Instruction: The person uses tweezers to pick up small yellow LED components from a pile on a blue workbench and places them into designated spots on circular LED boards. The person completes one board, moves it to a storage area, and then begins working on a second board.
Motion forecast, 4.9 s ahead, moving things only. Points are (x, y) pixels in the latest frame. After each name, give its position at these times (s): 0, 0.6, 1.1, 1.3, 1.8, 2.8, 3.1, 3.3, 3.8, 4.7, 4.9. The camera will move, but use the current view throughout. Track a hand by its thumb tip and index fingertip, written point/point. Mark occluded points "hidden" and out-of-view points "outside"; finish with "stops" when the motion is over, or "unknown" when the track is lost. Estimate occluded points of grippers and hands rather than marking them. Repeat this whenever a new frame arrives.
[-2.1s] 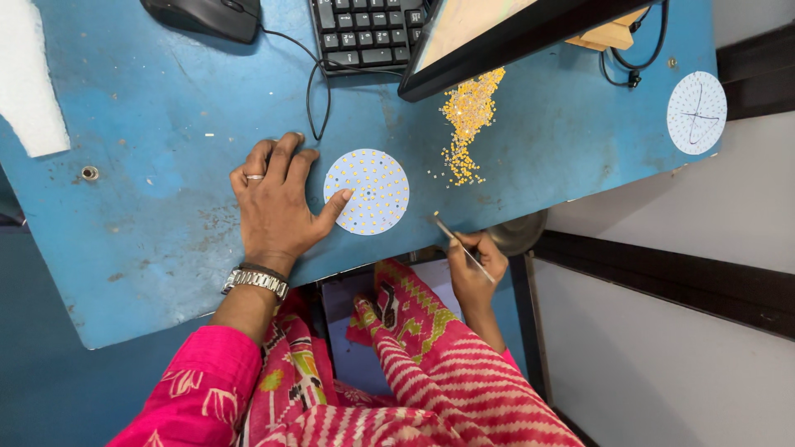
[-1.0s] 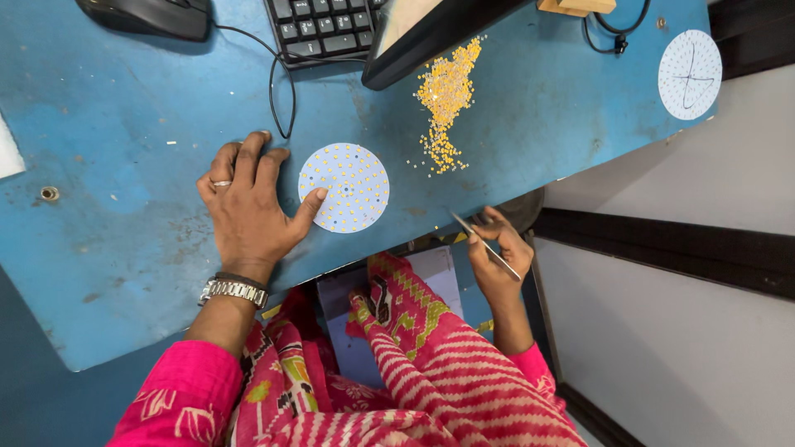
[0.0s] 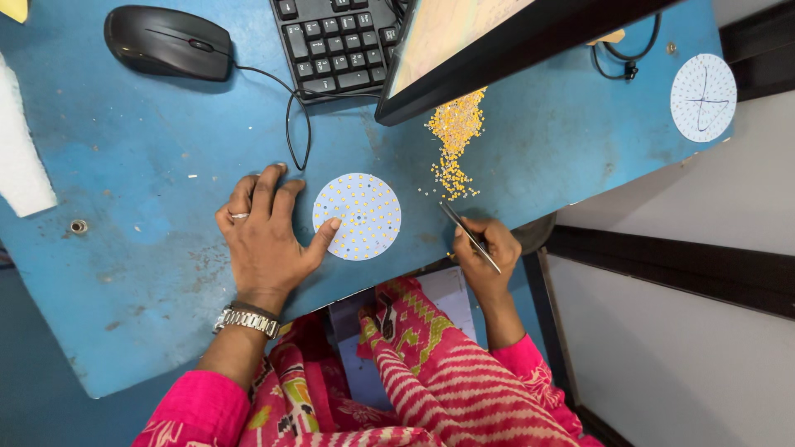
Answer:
metal tweezers: (471, 237) (471, 234) (472, 235) (472, 236) (499, 230) (426, 282) (428, 276) (426, 276) (480, 257) (477, 243) (478, 242)
tiny yellow LED chip: hidden (442, 197) (442, 197) (441, 198) (457, 197) (387, 251) (394, 241) (391, 240) hidden hidden hidden
left hand: (337, 223)/(300, 186) (339, 224)/(300, 187) (339, 222)/(300, 186) (340, 222)/(301, 186) (338, 222)/(301, 186) (351, 217)/(311, 182) (353, 218)/(312, 182) (353, 217)/(313, 181) (345, 221)/(307, 183) stops
right hand: (461, 224)/(467, 221) (460, 224)/(468, 219) (460, 225)/(467, 220) (459, 224)/(468, 222) (490, 220)/(487, 223) (415, 272)/(419, 268) (414, 268)/(421, 263) (410, 267)/(417, 261) (464, 243)/(469, 238) (466, 229)/(474, 227) (467, 232)/(476, 228)

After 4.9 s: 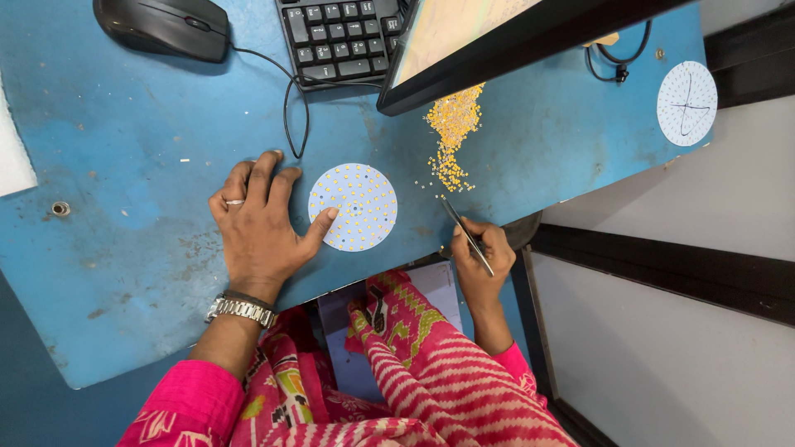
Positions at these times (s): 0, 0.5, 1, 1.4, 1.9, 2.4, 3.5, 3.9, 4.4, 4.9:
round white LED board: (353, 207) (353, 207) (353, 207) (353, 207) (353, 207) (353, 207) (354, 206) (353, 218) (213, 253) outside
metal tweezers: (468, 237) (469, 236) (509, 220) (474, 242) (426, 265) (422, 267) (447, 203) (449, 207) (356, 189) hidden
tiny yellow LED chip: (443, 196) (444, 196) (498, 200) (428, 215) (387, 234) (387, 235) hidden hidden hidden hidden
left hand: (335, 212)/(295, 175) (336, 212)/(296, 175) (335, 212)/(296, 175) (341, 210)/(302, 172) (345, 209)/(306, 172) (345, 207)/(305, 172) (321, 140)/(336, 140) (342, 165)/(361, 171) (198, 194)/(230, 184) (267, 378)/(291, 363)
right hand: (458, 226)/(467, 223) (458, 224)/(465, 219) (515, 224)/(509, 235) (463, 234)/(462, 234) (413, 256)/(419, 253) (411, 257)/(418, 255) (444, 181)/(438, 186) (446, 183)/(440, 189) (362, 183)/(350, 139) outside

